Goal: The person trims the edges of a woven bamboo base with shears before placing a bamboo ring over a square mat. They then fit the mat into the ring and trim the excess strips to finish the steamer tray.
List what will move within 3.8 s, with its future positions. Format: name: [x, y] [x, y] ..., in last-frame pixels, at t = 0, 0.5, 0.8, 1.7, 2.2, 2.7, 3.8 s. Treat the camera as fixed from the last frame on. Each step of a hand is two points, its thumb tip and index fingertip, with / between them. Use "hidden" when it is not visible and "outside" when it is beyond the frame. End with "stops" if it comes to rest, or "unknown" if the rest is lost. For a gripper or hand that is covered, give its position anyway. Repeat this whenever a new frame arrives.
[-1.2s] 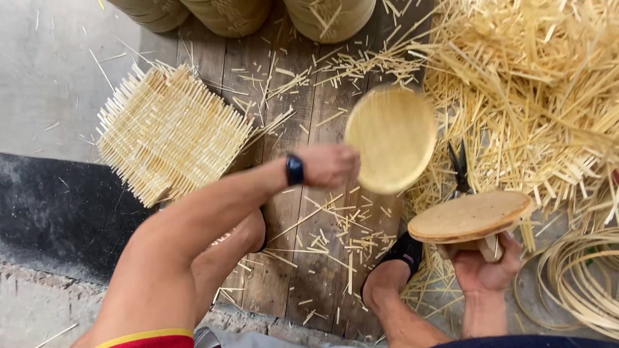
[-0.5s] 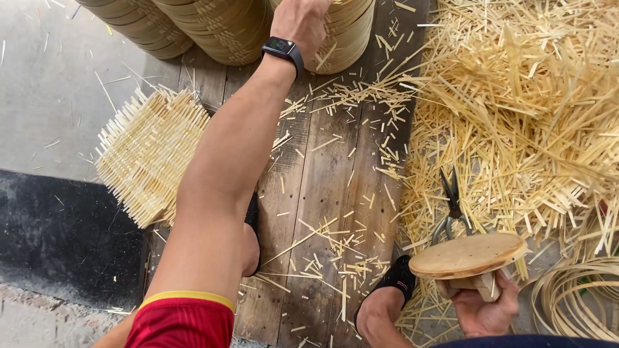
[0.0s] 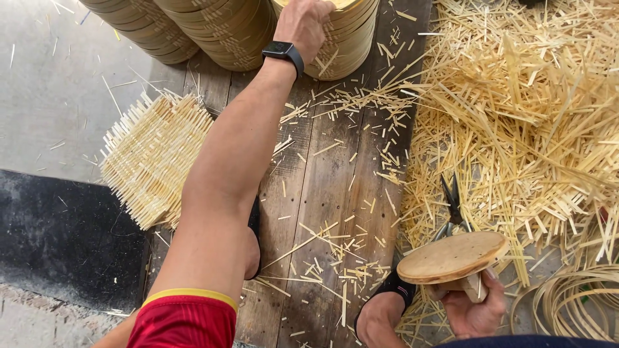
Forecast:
round woven bamboo tray: [339, 3] [320, 12] hidden hidden hidden hidden hidden
round wooden stand: [453, 259] [418, 252] [365, 227] hidden hidden hidden hidden
square woven bamboo mat: [162, 153] [162, 153] [162, 153] [337, 228] [345, 225] [343, 222] [357, 207]
left hand: [316, 15]/[328, 11] [366, 168]/[354, 170] [330, 204]/[334, 199] [326, 270]/[350, 251] [308, 214]/[300, 209] [305, 214]/[287, 193] [335, 260]/[366, 220]
right hand: [490, 272]/[464, 251] [464, 264]/[431, 235] [408, 242]/[390, 228] [398, 238]/[395, 228] [383, 239]/[398, 228] [384, 234]/[401, 226] outside

